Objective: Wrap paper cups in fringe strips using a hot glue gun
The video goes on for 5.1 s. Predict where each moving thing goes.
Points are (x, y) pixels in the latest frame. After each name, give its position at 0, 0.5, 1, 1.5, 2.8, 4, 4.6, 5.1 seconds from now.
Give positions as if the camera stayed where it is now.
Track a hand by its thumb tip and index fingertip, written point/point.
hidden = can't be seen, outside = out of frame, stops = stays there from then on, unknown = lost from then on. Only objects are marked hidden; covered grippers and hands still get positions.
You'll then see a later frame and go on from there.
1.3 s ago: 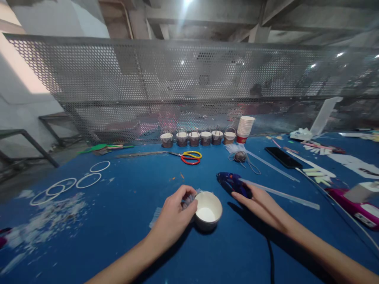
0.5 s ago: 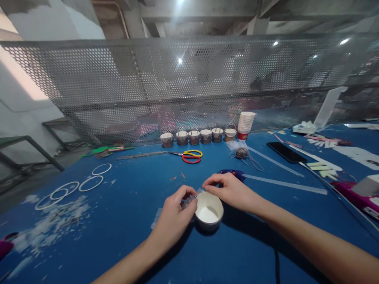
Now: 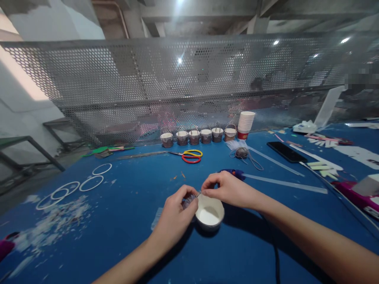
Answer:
translucent gray fringe strip: (188, 201) (188, 201) (189, 201) (188, 201) (186, 191) (184, 215) (186, 217) (185, 226)
left hand: (197, 199)/(199, 200) (197, 197)/(198, 201) (197, 198)/(199, 200) (197, 199)/(199, 201) (188, 193)/(182, 196) (196, 198)/(199, 199) (197, 201)/(197, 203) (196, 200)/(196, 202)
right hand: (204, 192)/(202, 197) (202, 192)/(205, 195) (203, 196)/(202, 197) (202, 195)/(204, 199) (215, 199)/(208, 199) (214, 198)/(207, 201) (213, 198)/(209, 197) (243, 185)/(244, 183)

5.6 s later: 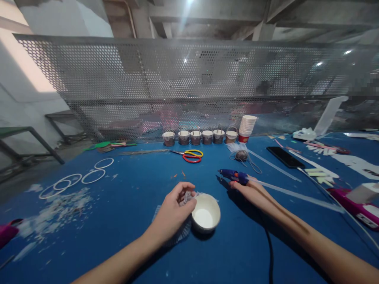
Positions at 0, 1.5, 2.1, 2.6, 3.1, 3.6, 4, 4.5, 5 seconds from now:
blue hot glue gun: (236, 177) (221, 226) (225, 224) (224, 223) (225, 224) (223, 226) (225, 229) (223, 232) (243, 231)
translucent gray fringe strip: (184, 220) (180, 224) (182, 223) (181, 225) (182, 226) (181, 227) (181, 228) stops
left hand: (195, 200)/(196, 191) (197, 193)/(196, 199) (194, 200)/(198, 198) (193, 205)/(199, 198) (194, 206)/(200, 197) (192, 209)/(202, 198) (192, 210)/(202, 198) stops
right hand: (232, 181)/(230, 184) (233, 235)/(223, 236) (234, 237)/(226, 237) (229, 234)/(222, 233) (230, 232)/(224, 234) (230, 232)/(224, 235) (231, 235)/(226, 241) (232, 241)/(227, 243) (241, 239)/(239, 246)

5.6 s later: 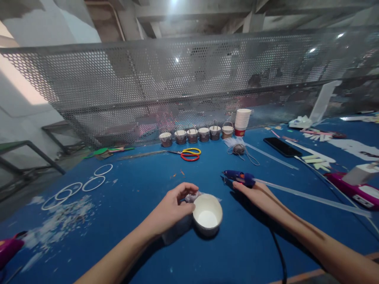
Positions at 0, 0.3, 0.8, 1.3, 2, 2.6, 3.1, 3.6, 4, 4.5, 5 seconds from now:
blue hot glue gun: (240, 177) (243, 178) (229, 224) (225, 223) (227, 222) (227, 225) (227, 228) (262, 203) (245, 181) stops
translucent gray fringe strip: (181, 224) (180, 224) (178, 226) (177, 228) (178, 228) (178, 228) (179, 229) (180, 229) (180, 226) (186, 202) (189, 201)
left hand: (195, 207)/(199, 192) (196, 204)/(198, 196) (196, 205)/(197, 196) (195, 206)/(197, 197) (197, 205)/(197, 199) (199, 205)/(196, 201) (199, 208)/(196, 202) (198, 209)/(197, 201) (196, 207)/(196, 203) (196, 202)/(196, 203) (192, 203)/(191, 205)
right hand: (234, 182)/(232, 186) (237, 183)/(233, 186) (231, 231)/(230, 235) (227, 229)/(229, 235) (227, 229)/(230, 234) (230, 228)/(232, 235) (239, 233)/(233, 239) (246, 205)/(253, 219) (239, 183)/(238, 188) (254, 221)/(253, 224) (207, 200)/(202, 199)

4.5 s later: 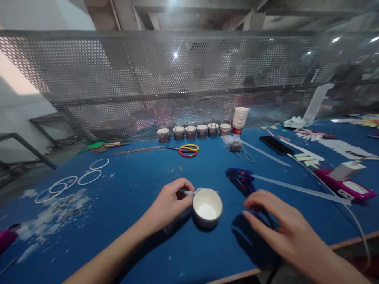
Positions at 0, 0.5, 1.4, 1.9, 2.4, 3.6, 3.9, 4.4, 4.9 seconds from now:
wrapped paper cup: (207, 208) (206, 209) (206, 211) (206, 211) (205, 213) (202, 213) (200, 212) (200, 211) (202, 202)
translucent gray fringe strip: (185, 195) (187, 195) (194, 196) (192, 197) (191, 199) (190, 196) (189, 195) (181, 200) (183, 195)
left hand: (194, 195)/(194, 196) (190, 196)/(189, 198) (186, 198)/(195, 205) (186, 198)/(194, 206) (189, 197)/(195, 203) (187, 195)/(190, 200) (186, 195)/(189, 200) (182, 196)/(186, 196) (182, 198)/(186, 191)
right hand: (249, 212)/(248, 215) (204, 193)/(200, 193) (198, 189)/(196, 195) (196, 194)/(194, 199) (196, 196)/(196, 200) (194, 197)/(193, 198) (192, 195)/(196, 199) (200, 187)/(196, 189) (209, 187)/(205, 191)

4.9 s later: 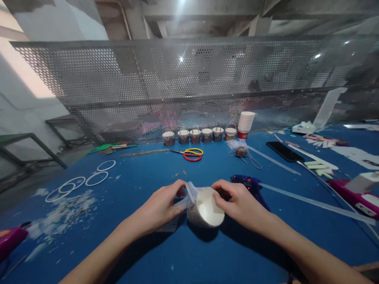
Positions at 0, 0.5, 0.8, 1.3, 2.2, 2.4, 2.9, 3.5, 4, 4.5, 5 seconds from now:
blue hot glue gun: (247, 183) (247, 183) (247, 183) (247, 183) (247, 183) (247, 183) (247, 183) (247, 183) (248, 184) (252, 201) (229, 208)
translucent gray fringe strip: (187, 200) (187, 217) (186, 221) (175, 209) (187, 202) (189, 198) (187, 211) (187, 211) (185, 212) stops
left hand: (186, 204)/(190, 196) (184, 232)/(194, 197) (186, 240)/(189, 219) (177, 203)/(180, 186) (191, 192)/(183, 188) (197, 193)/(191, 181) (200, 193)/(195, 190) (199, 189)/(194, 191) (197, 195)/(195, 189) (201, 197)/(192, 195) (200, 194)/(189, 193)
right hand: (214, 194)/(210, 198) (223, 196)/(213, 191) (222, 202)/(212, 197) (218, 193)/(212, 193) (217, 196)/(211, 193) (216, 197)/(210, 194) (216, 198)/(209, 195) (265, 216)/(273, 228) (246, 192)/(248, 195) (241, 214)/(245, 219) (224, 217)/(233, 225)

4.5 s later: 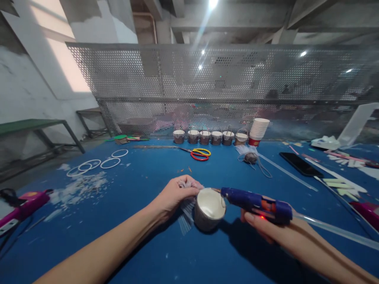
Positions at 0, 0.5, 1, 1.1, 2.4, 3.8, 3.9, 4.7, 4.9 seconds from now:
blue hot glue gun: (256, 204) (230, 208) (227, 209) (228, 206) (224, 217) (225, 221) (224, 224) (247, 216) (250, 184)
right hand: (243, 214)/(247, 221) (225, 215)/(233, 225) (221, 215)/(232, 225) (222, 214)/(232, 224) (222, 221)/(225, 229) (227, 227)/(226, 231) (226, 229)/(224, 233) (235, 220)/(240, 228) (241, 189)/(242, 203)

